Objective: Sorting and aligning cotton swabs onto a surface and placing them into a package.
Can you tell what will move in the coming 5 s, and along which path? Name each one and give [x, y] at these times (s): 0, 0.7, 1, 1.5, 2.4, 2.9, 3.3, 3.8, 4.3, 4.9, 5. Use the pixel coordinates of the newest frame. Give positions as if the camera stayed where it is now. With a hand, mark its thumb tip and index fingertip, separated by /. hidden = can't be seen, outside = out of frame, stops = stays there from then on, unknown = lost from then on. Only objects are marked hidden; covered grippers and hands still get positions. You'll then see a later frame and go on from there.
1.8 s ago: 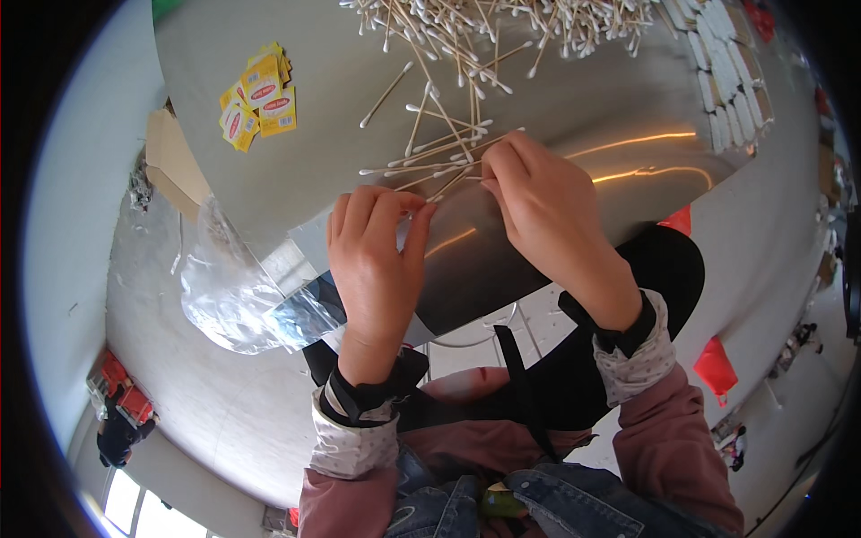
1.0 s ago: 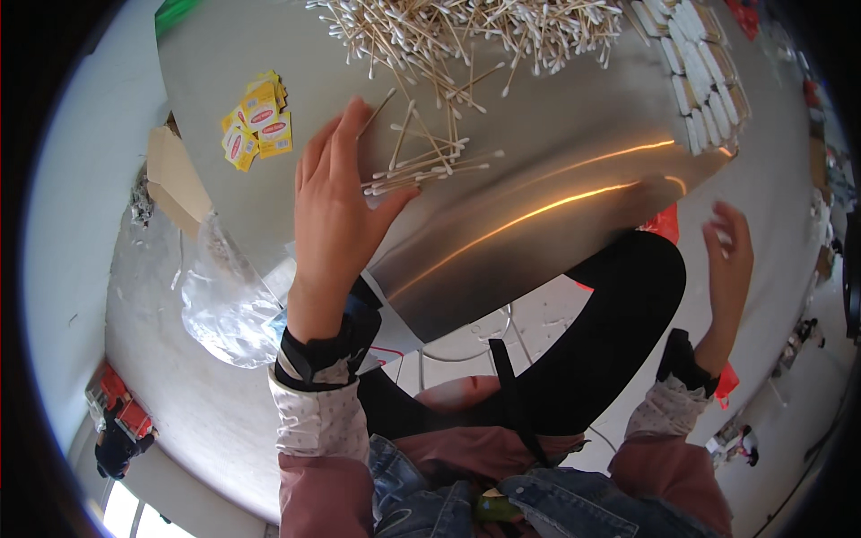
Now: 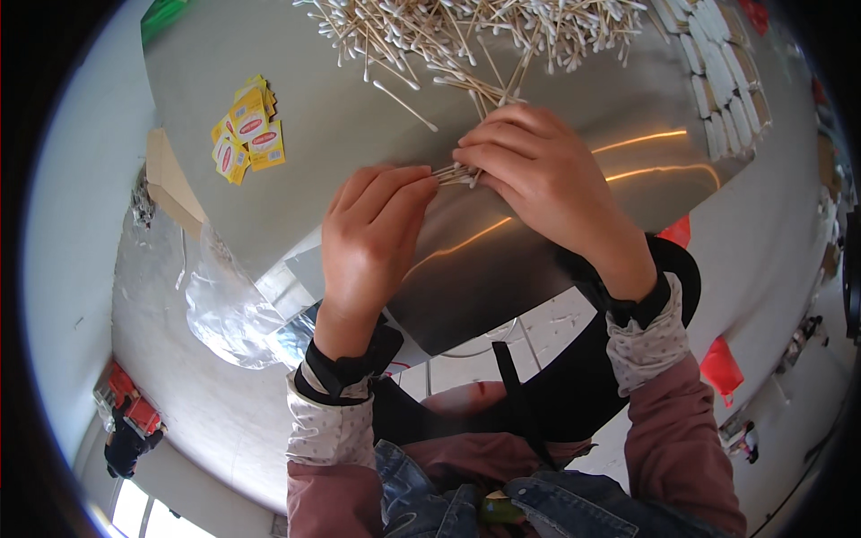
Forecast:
bunch of cotton swabs: [451, 175] [447, 239] [442, 200] [459, 218] [437, 207] [437, 207] [440, 202] [439, 197] [441, 196] [438, 220] [455, 217]
single cotton swab: hidden hidden hidden hidden hidden hidden hidden [485, 139] [475, 113] hidden hidden
left hand: [421, 196]/[431, 179] [412, 257]/[420, 249] [437, 228]/[400, 184] [520, 270]/[442, 194] [403, 163]/[342, 136] [418, 169]/[411, 159] [409, 168]/[409, 162] [389, 149]/[374, 115] [470, 212]/[387, 129] [477, 257]/[397, 192] [514, 250]/[431, 175]
right hand: [489, 170]/[477, 160] [486, 155]/[481, 150] [487, 184]/[477, 168] [517, 159]/[511, 146] [448, 170]/[444, 165] [482, 159]/[483, 136] [487, 143]/[487, 137] [509, 131]/[513, 128] [525, 114]/[524, 106] [463, 167]/[469, 163] [489, 171]/[495, 169]

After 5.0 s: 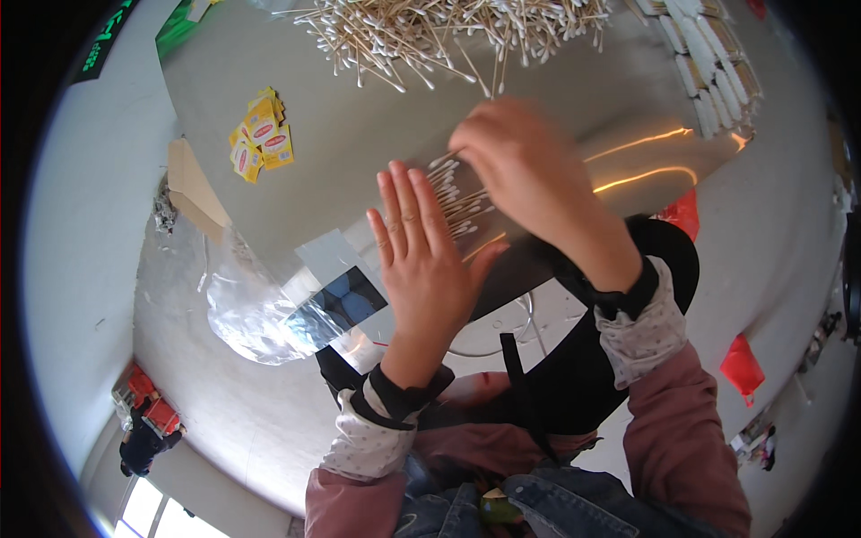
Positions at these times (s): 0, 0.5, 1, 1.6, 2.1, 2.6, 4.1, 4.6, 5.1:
bunch of cotton swabs: [441, 206] [448, 203] [421, 222] [419, 207] [416, 205] [427, 206] [405, 209] [413, 188] [413, 208]
left hand: [501, 236]/[416, 168] [516, 229]/[435, 161] [338, 290]/[294, 245] [364, 257]/[329, 206] [323, 237]/[311, 184] [405, 200]/[394, 199] [361, 240]/[342, 176] [488, 208]/[391, 144] [331, 203]/[301, 157]
right hand: [469, 161]/[474, 159] [708, 242]/[707, 230] [465, 267]/[430, 156] [451, 212]/[479, 131] [481, 152]/[467, 93] [532, 134]/[503, 88] [466, 187]/[437, 124] [529, 155]/[484, 104] [485, 132]/[444, 91]

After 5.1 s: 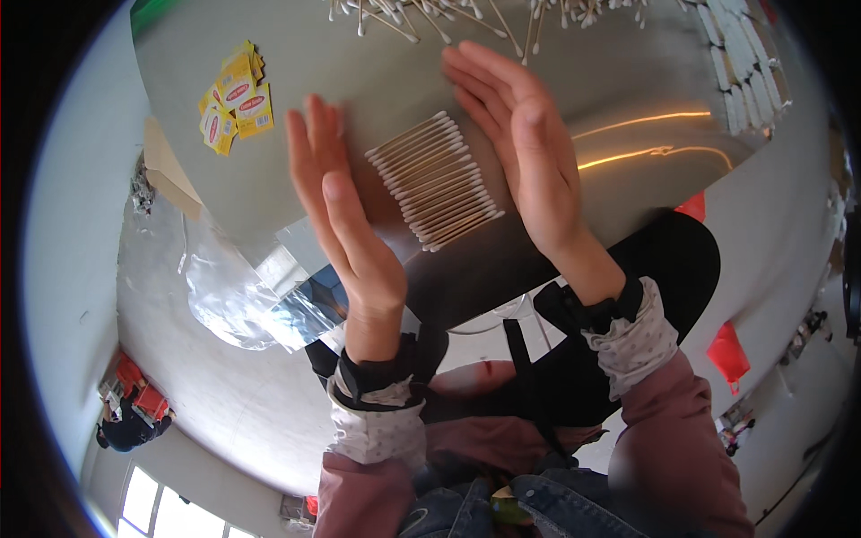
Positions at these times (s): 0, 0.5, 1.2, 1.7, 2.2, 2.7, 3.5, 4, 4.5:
left hand: [330, 172]/[292, 115] [377, 237]/[330, 160] [337, 265]/[251, 241] [472, 235]/[370, 176] [505, 239]/[409, 166] unknown
right hand: [542, 95]/[478, 45] [521, 168]/[475, 73] [547, 105]/[551, 54] [528, 173]/[519, 152] [521, 208]/[504, 207] [514, 202]/[507, 198] [504, 180]/[489, 178] [500, 174]/[492, 171] [493, 161]/[477, 159]

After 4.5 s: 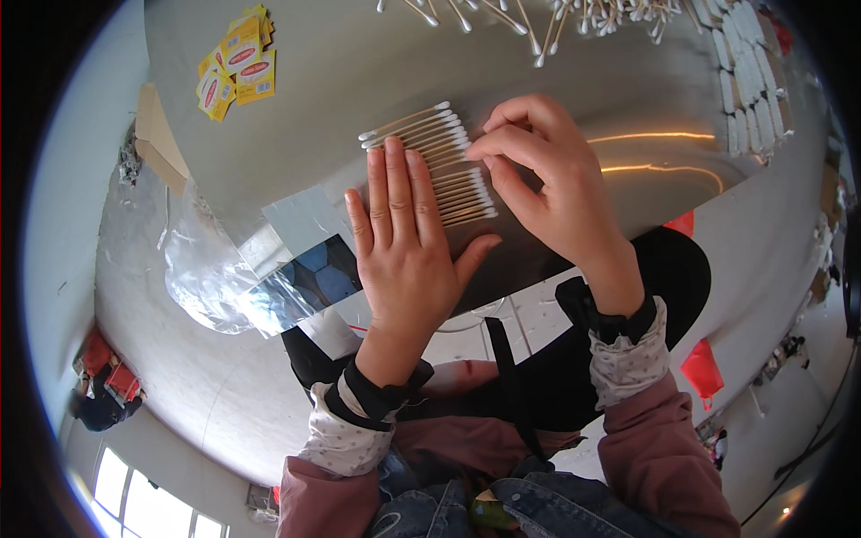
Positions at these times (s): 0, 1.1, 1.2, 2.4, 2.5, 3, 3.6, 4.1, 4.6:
bunch of cotton swabs: hidden [442, 177] [442, 181] [454, 199] [453, 202] [436, 218] [357, 248] stops
right hand: [496, 155]/[481, 151] [485, 153]/[489, 150] [488, 152]/[488, 148] [514, 153]/[518, 124] [469, 137]/[468, 111] [428, 162]/[442, 162] [341, 200]/[336, 199] [340, 195]/[321, 153] [334, 205]/[312, 160]

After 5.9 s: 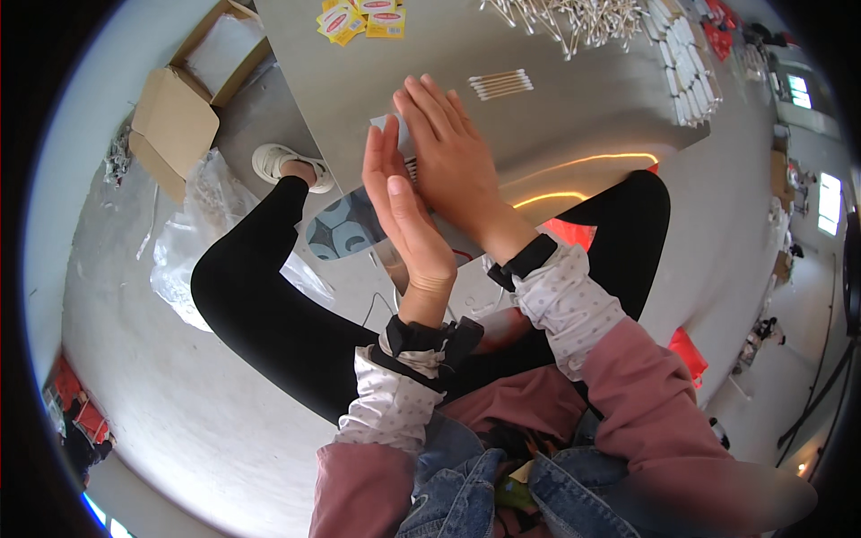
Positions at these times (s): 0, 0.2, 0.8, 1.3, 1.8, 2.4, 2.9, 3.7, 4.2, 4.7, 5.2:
bunch of cotton swabs: [415, 180] [413, 180] [407, 185] [391, 198] [386, 202] [389, 207] [395, 203] [386, 206] stops
yellow label card: hidden hidden hidden hidden hidden [392, 22] [421, 34] [431, 173] [415, 195] [398, 199] [414, 199]
left hand: [386, 173]/[369, 128] [368, 175]/[353, 133] [390, 232]/[361, 176] [391, 233]/[371, 180] [393, 233]/[375, 179] [380, 200]/[338, 176] [390, 220]/[355, 200] [378, 220]/[352, 215] [379, 219]/[356, 210] stops

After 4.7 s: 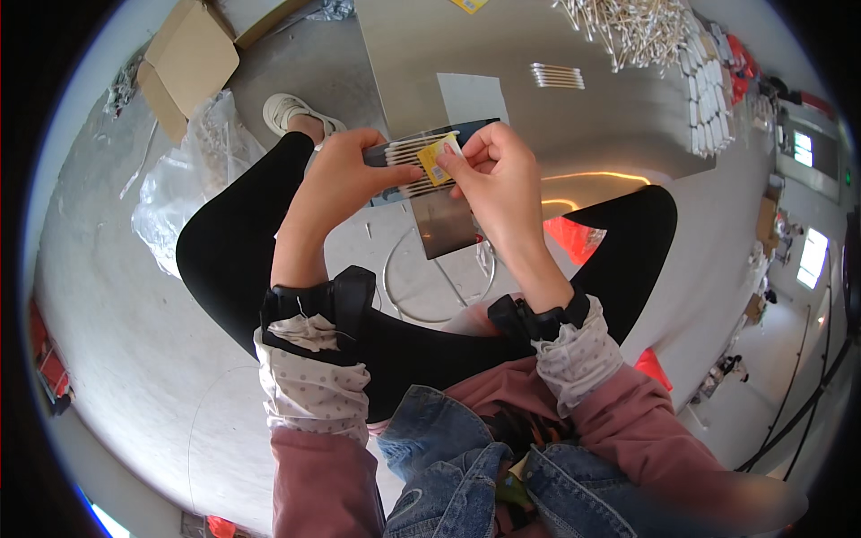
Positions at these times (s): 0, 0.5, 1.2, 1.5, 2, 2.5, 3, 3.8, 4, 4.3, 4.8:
yellow label card: [441, 159] [457, 162] [429, 156] stops
left hand: [414, 175]/[384, 167] [418, 174]/[389, 164] [417, 175]/[385, 164] [417, 175]/[383, 163] [417, 174]/[387, 163] [416, 173]/[386, 162] [418, 173]/[385, 161] [408, 157]/[388, 162] [402, 151]/[388, 162] [380, 137]/[380, 150] [372, 148]/[375, 158]
right hand: [444, 153]/[468, 156] [457, 157]/[480, 162] [441, 157]/[456, 167] [440, 161]/[453, 166] [451, 185]/[461, 173] [458, 186]/[465, 175] [435, 183]/[452, 184] [535, 132]/[508, 110] [508, 135]/[485, 103] [499, 140]/[473, 101] [488, 135]/[469, 95]

